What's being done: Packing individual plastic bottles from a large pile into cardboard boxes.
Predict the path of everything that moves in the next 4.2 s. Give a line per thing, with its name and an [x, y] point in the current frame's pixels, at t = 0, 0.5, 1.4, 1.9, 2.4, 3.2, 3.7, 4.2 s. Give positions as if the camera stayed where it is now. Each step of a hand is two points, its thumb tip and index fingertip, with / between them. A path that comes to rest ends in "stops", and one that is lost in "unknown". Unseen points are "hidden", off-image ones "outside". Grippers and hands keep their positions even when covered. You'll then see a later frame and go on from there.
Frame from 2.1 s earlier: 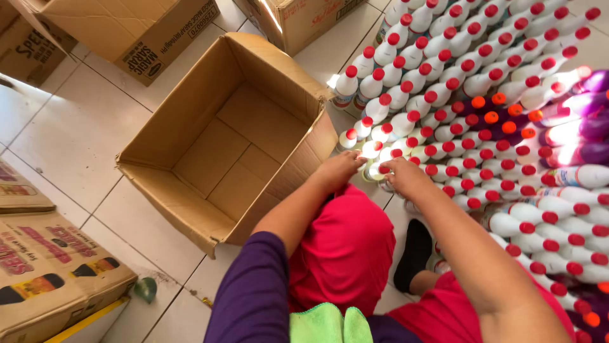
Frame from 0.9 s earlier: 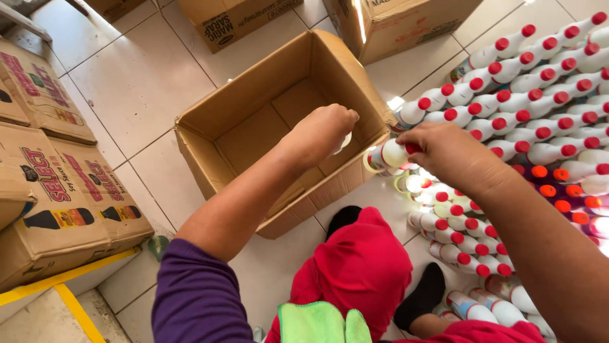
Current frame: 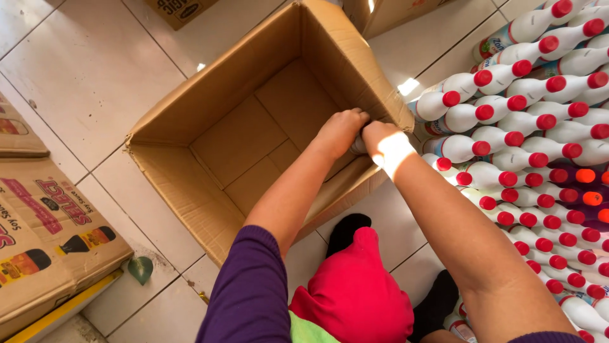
open cardboard box: [266, 129] [266, 129] [266, 129] [266, 129] [266, 129] [267, 150] [270, 167] [267, 175]
small white bottle with red cap: [354, 129] [366, 125] [352, 134] stops
small white bottle with red cap: hidden hidden [414, 184] [342, 156] [315, 95] [310, 116] stops
small white bottle with red cap: hidden hidden [429, 197] [376, 185] [333, 115] [327, 129] stops
left hand: [359, 125]/[366, 124] [367, 126]/[379, 105] [422, 193]/[420, 190] [334, 155]/[339, 141] [314, 96]/[321, 90] [191, 115]/[194, 80] [221, 132]/[216, 90] [432, 172]/[457, 154]
right hand: [367, 143]/[368, 140] [447, 162]/[446, 154] [435, 201]/[437, 197] [396, 197]/[387, 168] [343, 115]/[333, 108] [326, 223]/[320, 217] [342, 233]/[333, 223] [461, 179]/[464, 160]

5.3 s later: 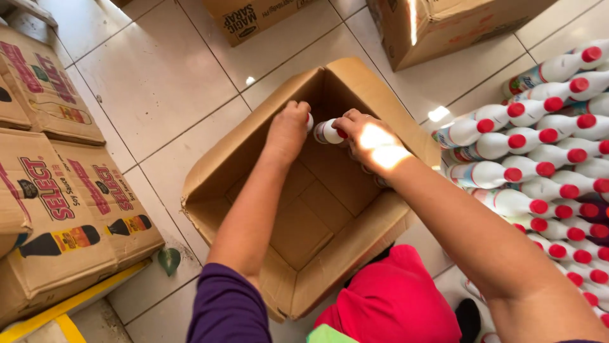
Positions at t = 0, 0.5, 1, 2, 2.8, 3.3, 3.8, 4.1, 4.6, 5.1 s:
small white bottle with red cap: [306, 122] [319, 106] [318, 107] [323, 105] stops
small white bottle with red cap: [329, 131] [335, 128] [338, 117] stops
small white bottle with red cap: hidden hidden hidden [464, 220] [363, 173] [359, 177] [353, 176] [360, 178] [370, 180] [370, 180]
small white bottle with red cap: hidden hidden hidden [465, 258] [401, 200] [371, 191] [366, 191] [384, 199] stops
small white bottle with red cap: hidden hidden hidden hidden hidden hidden hidden hidden [503, 272] [491, 272]
left hand: [302, 118]/[306, 111] [318, 115]/[325, 104] [315, 116]/[322, 110] [465, 233]/[470, 229] [362, 184]/[369, 171] [355, 178]/[360, 174] [355, 185]/[364, 177] [384, 188]/[400, 173] [513, 288]/[518, 292] [501, 289]/[504, 290]
right hand: [349, 141]/[337, 129] [341, 131]/[331, 116] [344, 169]/[332, 148] [465, 267]/[474, 254] [419, 215]/[422, 195] [381, 192]/[377, 187] [373, 192]/[374, 191] [405, 205]/[406, 196] [515, 317]/[521, 310] [509, 304]/[503, 298]

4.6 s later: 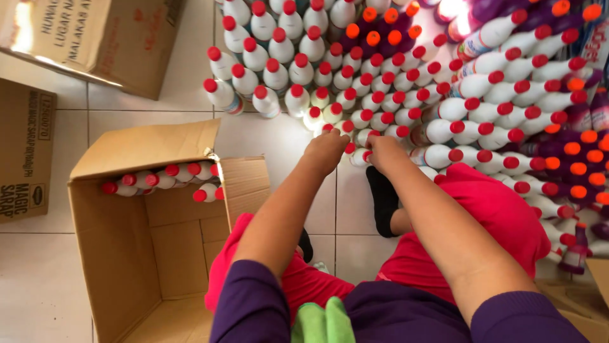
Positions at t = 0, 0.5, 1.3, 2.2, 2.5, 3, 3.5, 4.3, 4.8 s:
small white bottle with red cap: [335, 141] [342, 144] [124, 223] [155, 211] [162, 215] stops
small white bottle with red cap: [361, 157] [360, 149] [145, 225] [178, 210] stops
small white bottle with red cap: hidden hidden hidden hidden hidden [346, 139] [366, 150] [58, 292] [101, 255]
small white bottle with red cap: hidden hidden hidden hidden hidden [375, 150] [378, 163] [154, 262] [131, 241]
left hand: [335, 152]/[342, 148] [344, 153]/[349, 150] [112, 237]/[111, 233] [149, 220]/[144, 208] [187, 194]/[188, 183] [347, 154]/[354, 146] [364, 159]/[373, 154] [91, 280]/[91, 270] [119, 251]/[113, 244]
right hand: [369, 159]/[369, 149] [363, 153]/[359, 153] [138, 230]/[117, 223] [174, 212]/[157, 207] [209, 194]/[198, 179] [382, 146]/[374, 131] [385, 161]/[383, 154] [139, 278]/[121, 273] [122, 247]/[106, 249]

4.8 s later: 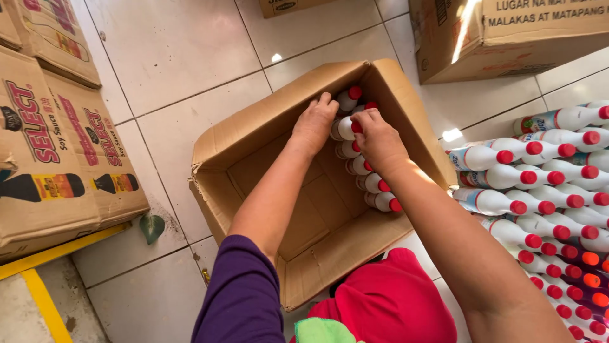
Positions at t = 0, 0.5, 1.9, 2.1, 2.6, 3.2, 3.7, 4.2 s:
small white bottle with red cap: [344, 129] [337, 129] [339, 114] stops
small white bottle with red cap: hidden hidden hidden hidden [441, 254] [444, 208] [365, 169] [359, 170]
small white bottle with red cap: hidden hidden hidden [481, 276] [471, 274] [492, 251] [385, 187] [373, 185]
left hand: [325, 118]/[332, 111] [324, 118]/[332, 105] [381, 180]/[386, 150] [471, 255]/[484, 255] [451, 262]/[455, 265] [463, 254]/[491, 245] [367, 176]/[377, 171] [364, 182]/[384, 170]
right hand: [358, 134]/[351, 120] [352, 139]/[338, 121] [428, 230]/[423, 215] [478, 287]/[476, 277] [476, 283]/[473, 278] [519, 280]/[523, 259] [394, 190]/[392, 183] [380, 184]/[379, 180]

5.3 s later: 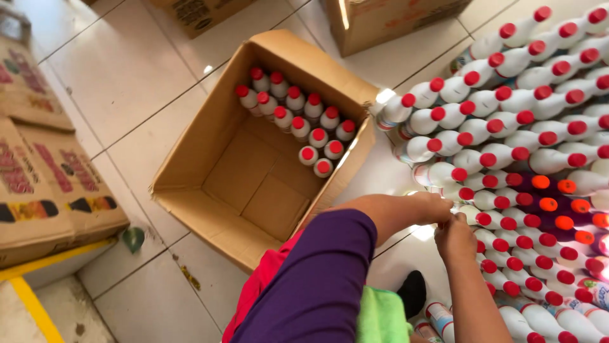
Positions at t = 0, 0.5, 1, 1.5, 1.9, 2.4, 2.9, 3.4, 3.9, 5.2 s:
small white bottle with red cap: [442, 210] [288, 152] [266, 133] [265, 134] [268, 139] [272, 144] stops
small white bottle with red cap: [455, 219] [336, 174] [283, 147] [281, 146] [284, 149] [289, 153] stops
small white bottle with red cap: hidden hidden hidden hidden hidden hidden [454, 246] [437, 210] [283, 167] [295, 187]
small white bottle with red cap: hidden hidden hidden hidden hidden [467, 282] [462, 271] [423, 241] [287, 193] hidden
left hand: [440, 219]/[445, 210] [265, 164]/[280, 141] [256, 137]/[262, 132] [262, 139]/[269, 129] [286, 129]/[292, 113] [438, 249]/[447, 251] [458, 253]/[462, 248] [426, 224]/[432, 221] [273, 193]/[279, 170] [441, 243]/[449, 244]
right hand: [439, 228]/[441, 224] [337, 194]/[339, 172] [273, 148]/[271, 139] [277, 149]/[270, 133] [335, 204]/[335, 192] [480, 301]/[484, 284] [466, 284]/[463, 273] [434, 253]/[426, 243] [304, 203]/[298, 183] [477, 289]/[478, 279]

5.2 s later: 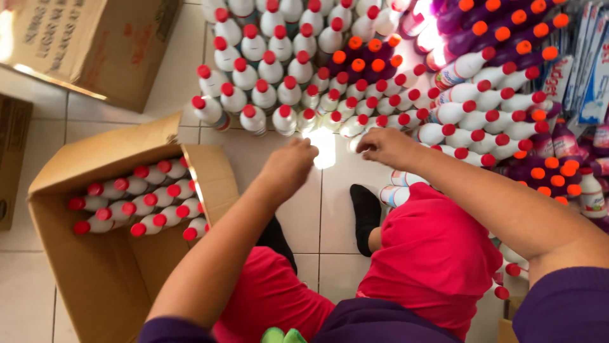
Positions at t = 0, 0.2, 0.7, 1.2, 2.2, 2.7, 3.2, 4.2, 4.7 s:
small white bottle with red cap: hidden [372, 138] [371, 147] [226, 181] [97, 265] [108, 266] stops
small white bottle with red cap: hidden [392, 138] [387, 147] [298, 191] [115, 259] [136, 256] [130, 253] stops
small white bottle with red cap: hidden hidden hidden hidden hidden hidden hidden [362, 145] [214, 234]
small white bottle with red cap: hidden hidden hidden hidden hidden hidden hidden [375, 142] [246, 252]
left hand: [306, 164]/[311, 158] [362, 156]/[371, 148] [370, 161]/[375, 150] [233, 218]/[237, 194] [104, 276]/[92, 265] [111, 272]/[110, 266] [209, 226]/[207, 226] [363, 155]/[371, 151] [235, 261]/[232, 242]
right hand: [365, 161]/[359, 154] [404, 149]/[398, 139] [398, 150]/[392, 147] [303, 210]/[285, 190] [98, 278]/[78, 286] [140, 260]/[105, 268] [275, 242]/[271, 238] [378, 148]/[376, 147] [270, 255]/[248, 240]

